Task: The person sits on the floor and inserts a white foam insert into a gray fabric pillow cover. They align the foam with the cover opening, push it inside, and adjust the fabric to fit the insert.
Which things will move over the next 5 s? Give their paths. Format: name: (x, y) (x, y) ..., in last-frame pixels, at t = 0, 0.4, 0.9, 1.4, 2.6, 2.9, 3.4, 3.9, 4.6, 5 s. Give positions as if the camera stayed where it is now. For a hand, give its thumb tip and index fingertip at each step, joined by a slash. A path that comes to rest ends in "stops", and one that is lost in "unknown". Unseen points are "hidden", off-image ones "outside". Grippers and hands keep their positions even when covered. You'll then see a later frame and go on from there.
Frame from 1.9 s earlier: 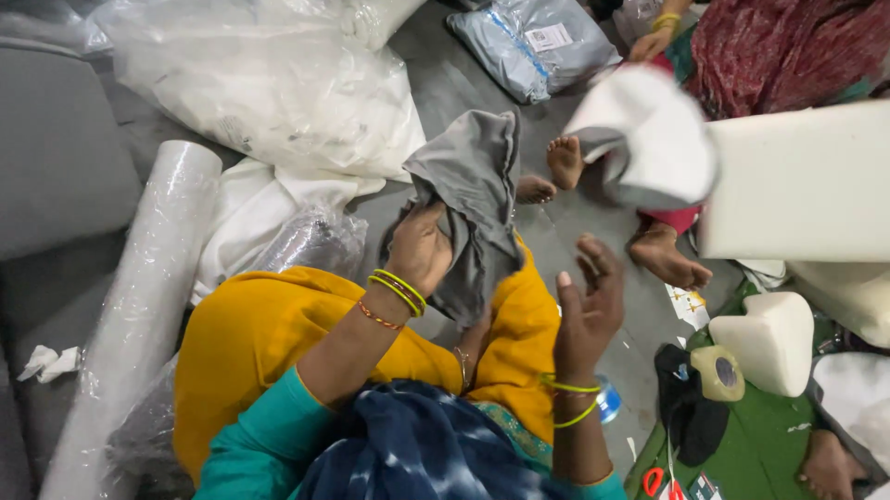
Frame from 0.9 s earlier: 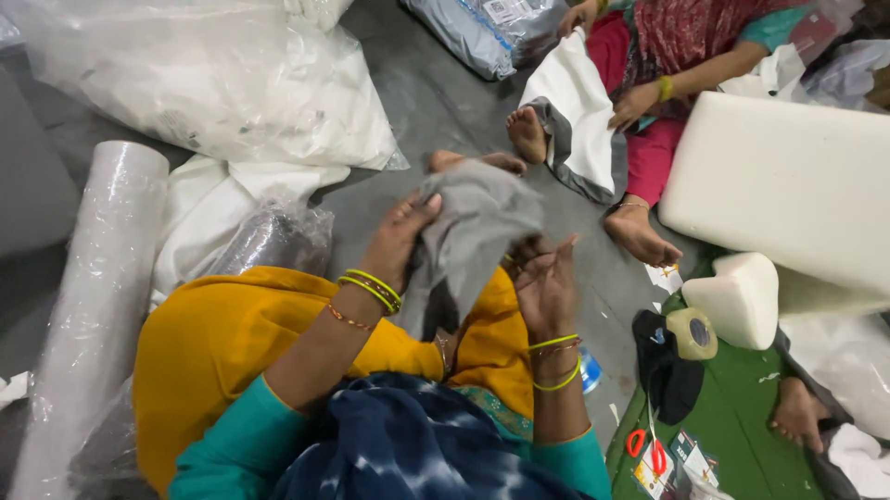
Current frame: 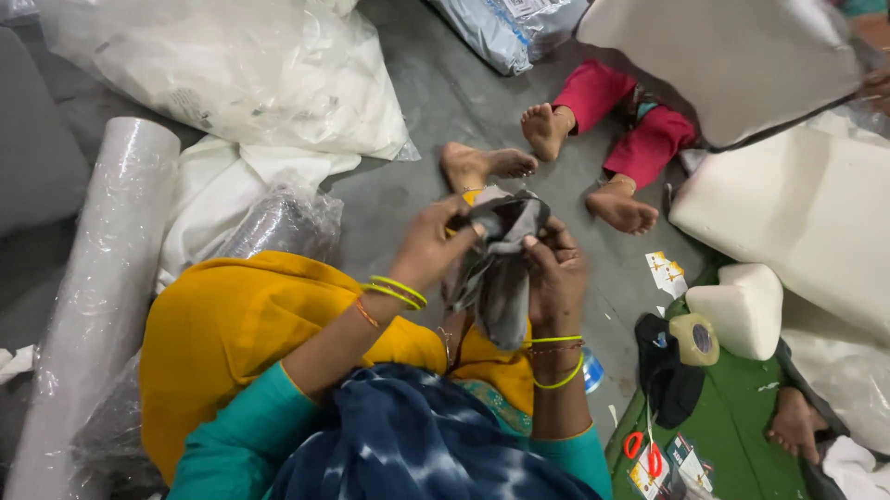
gray fabric pillow cover: (501, 261) (478, 237) (466, 242) (469, 265) (415, 300) (418, 300) (408, 308) (408, 311) (393, 305) (393, 310)
white contoured foam insert: (740, 308) (740, 308) (740, 308) (740, 308) (740, 308) (740, 308) (749, 308) (752, 307) (745, 313) (759, 309)
left hand: (482, 231)/(470, 216) (459, 201)/(460, 201) (451, 196)/(453, 196) (462, 213)/(464, 208) (456, 347)/(456, 341) (459, 344)/(457, 336) (444, 350)/(444, 345) (453, 352)/(449, 347) (438, 351)/(436, 342) (439, 350)/(433, 344)
right hand: (527, 241)/(534, 215) (530, 251)/(548, 239) (522, 274)/(504, 255) (534, 277)/(521, 272) (674, 363)/(674, 357) (698, 325)/(717, 320) (718, 322)/(740, 308) (777, 342)/(780, 337) (706, 340)/(750, 329) (714, 328)/(752, 312)

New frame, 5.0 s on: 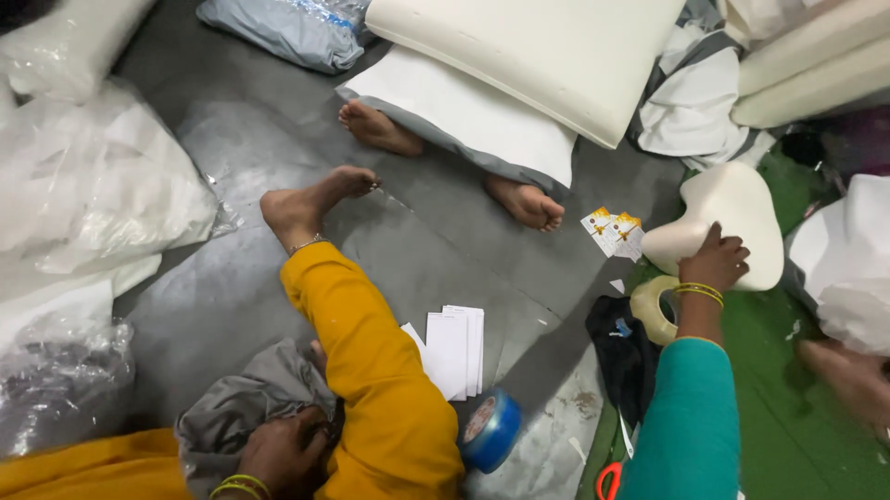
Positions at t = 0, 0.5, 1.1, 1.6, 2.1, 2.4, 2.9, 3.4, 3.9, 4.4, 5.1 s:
gray fabric pillow cover: (248, 410) (252, 392) (282, 371) (3, 361) (119, 360) (176, 366) (108, 426) (226, 406) (135, 465) (168, 477) (179, 405)
white contoured foam insert: (720, 225) (728, 241) (403, 445) (97, 447) (50, 472) (25, 493) (122, 353) (177, 384) (91, 348) outside outside
left hand: (325, 433)/(322, 423) (327, 420)/(323, 414) (299, 342)/(299, 345) (97, 335)/(96, 326) (252, 383)/(256, 363) (272, 408)/(277, 388) (239, 475)/(233, 457) outside outside/(145, 492) (96, 451)/(95, 437) (92, 394)/(89, 381)
right hand: (680, 258)/(719, 225) (728, 267)/(756, 265) (589, 358)/(590, 310) (280, 401)/(278, 361) (297, 422)/(288, 379) (314, 434)/(307, 397) (298, 368)/(281, 348) (338, 393)/(323, 375) (363, 405)/(348, 384) (315, 472)/(298, 446) (281, 424)/(278, 418)

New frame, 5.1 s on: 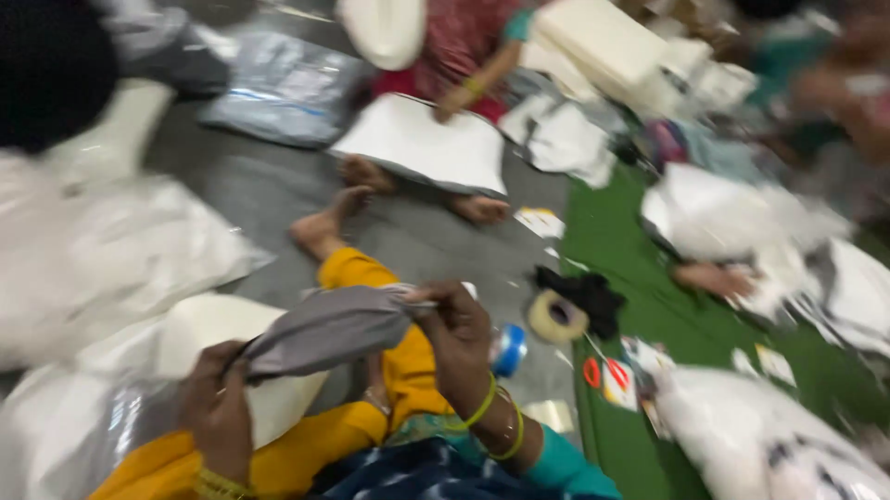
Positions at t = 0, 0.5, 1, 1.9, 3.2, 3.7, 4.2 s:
gray fabric pillow cover: (334, 331) (396, 351) (395, 413) (343, 269) (352, 334) (335, 362) (369, 353)
left hand: (242, 359)/(242, 347) (304, 393)/(310, 357) (410, 429)/(402, 366) (347, 351)/(329, 294) (311, 359)/(308, 323) (321, 352)/(319, 327) (346, 370)/(331, 344)
right hand: (424, 303)/(423, 297) (471, 318)/(470, 309) (418, 349)/(408, 344) (325, 193)/(327, 171) (403, 311)/(385, 291) (355, 353)/(334, 308) (384, 325)/(391, 305)

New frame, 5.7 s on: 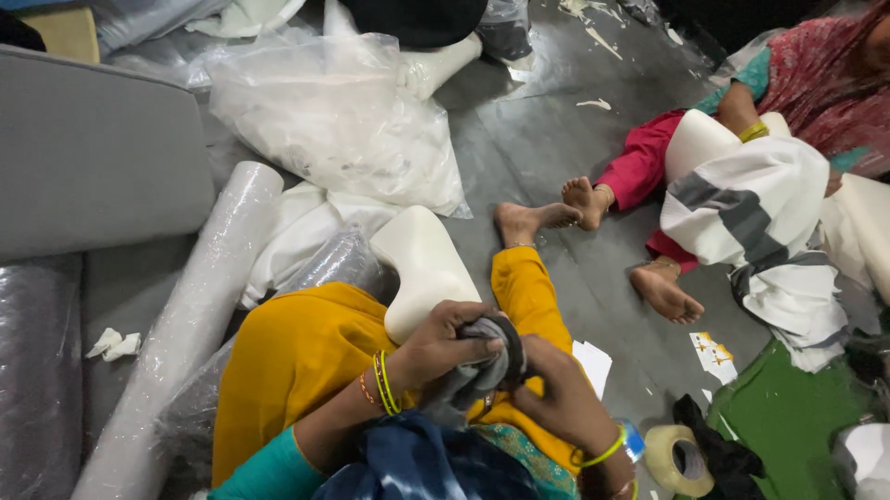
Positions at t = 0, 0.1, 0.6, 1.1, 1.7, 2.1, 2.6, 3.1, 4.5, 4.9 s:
gray fabric pillow cover: (476, 364) (472, 365) (517, 383) (512, 346) (477, 315) (508, 322) (492, 319) (516, 321) (498, 354) (494, 326)
left hand: (500, 352)/(507, 340) (497, 351)/(506, 335) (490, 378)/(477, 364) (472, 279)/(509, 273) (409, 297)/(451, 279) (454, 283)/(465, 276) (465, 307)/(497, 317) (446, 267)/(477, 266) (476, 357)/(502, 344) (476, 330)/(478, 254)
right hand: (518, 386)/(511, 353) (522, 370)/(516, 342) (574, 361)/(563, 348) (534, 389)/(515, 374) (558, 288)/(534, 274) (600, 299)/(596, 302) (568, 301)/(556, 275) (605, 292)/(585, 288) (569, 298)/(571, 289) (538, 339)/(538, 323)

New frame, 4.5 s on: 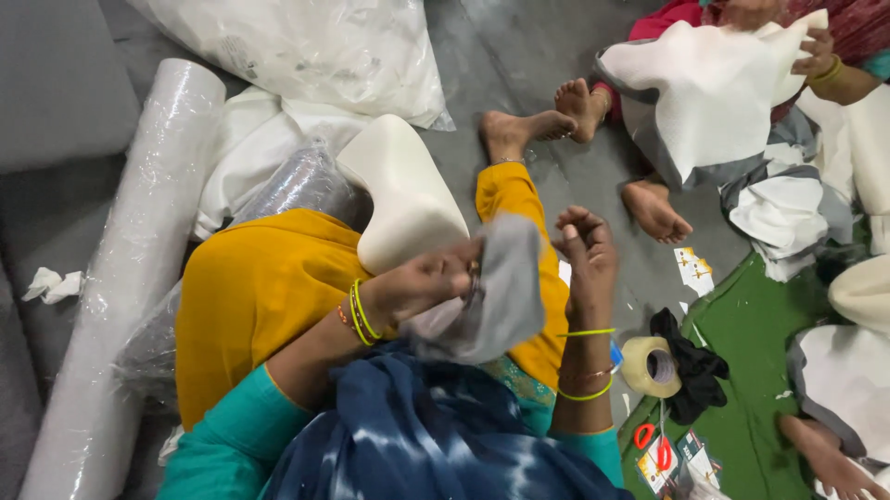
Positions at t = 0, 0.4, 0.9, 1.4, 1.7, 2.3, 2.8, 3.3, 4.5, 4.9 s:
gray fabric pillow cover: (494, 294) (489, 261) (487, 275) (484, 350) (480, 353) (532, 350) (507, 307) (499, 369) (479, 321) (485, 333)
white contoured foam insert: (403, 194) (403, 194) (403, 194) (403, 194) (399, 189) (465, 216) (553, 215) (553, 215) (515, 222) (472, 226)
left hand: (471, 298)/(498, 283) (472, 270)/(473, 179) (467, 240)/(490, 226) (526, 430)/(518, 401) (519, 429)/(509, 400) (549, 324)/(524, 320) (543, 246)/(553, 246) (501, 354)/(511, 346) (470, 304)/(467, 304) (483, 317)/(492, 303)
right hand: (570, 229)/(572, 218) (535, 274)/(535, 256) (572, 247)/(571, 254) (438, 283)/(435, 222) (423, 253)/(432, 205) (491, 298)/(510, 266) (593, 257)/(550, 233) (528, 337)/(527, 338) (513, 197)/(536, 194) (445, 258)/(464, 210)

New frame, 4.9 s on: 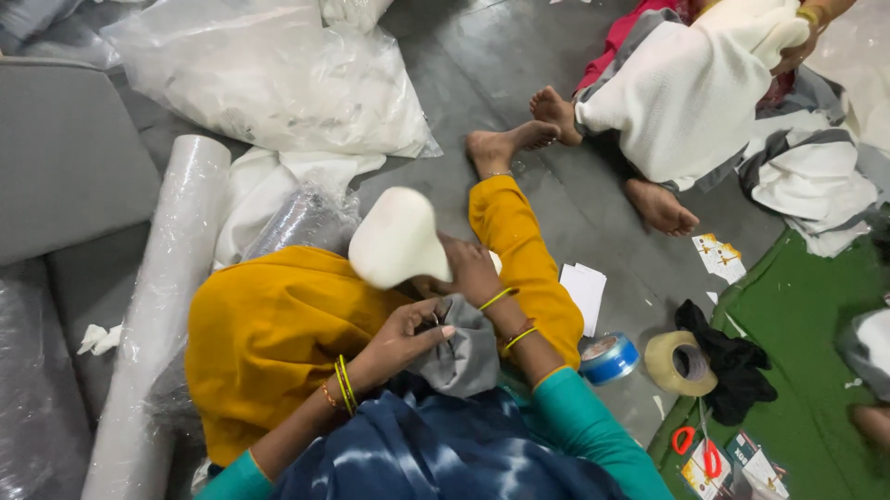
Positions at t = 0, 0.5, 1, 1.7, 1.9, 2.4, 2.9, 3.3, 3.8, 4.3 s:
gray fabric pillow cover: (459, 347) (462, 347) (463, 342) (463, 278) (453, 274) (444, 270) (451, 271) (447, 271) (449, 280) (443, 285)
white contoured foam insert: (407, 247) (446, 222) (432, 211) (432, 211) (432, 211) (432, 211) (437, 185) (445, 199) stops
left hand: (453, 332)/(464, 317) (464, 335)/(469, 327) (480, 317)/(482, 313) (444, 212)/(434, 204) (434, 199)/(418, 195) (424, 193)/(407, 186) (413, 189)/(417, 188) (395, 184)/(417, 190) (443, 230)/(447, 222) (441, 232)/(450, 230)
right hand: (432, 278)/(443, 229) (428, 245)/(475, 222) (485, 244)/(477, 239) (495, 201)/(498, 203) (495, 188)/(503, 196) (494, 187)/(500, 195) (501, 187)/(505, 196) (501, 211)/(510, 208) (505, 214)/(519, 210) (487, 240)/(481, 222)

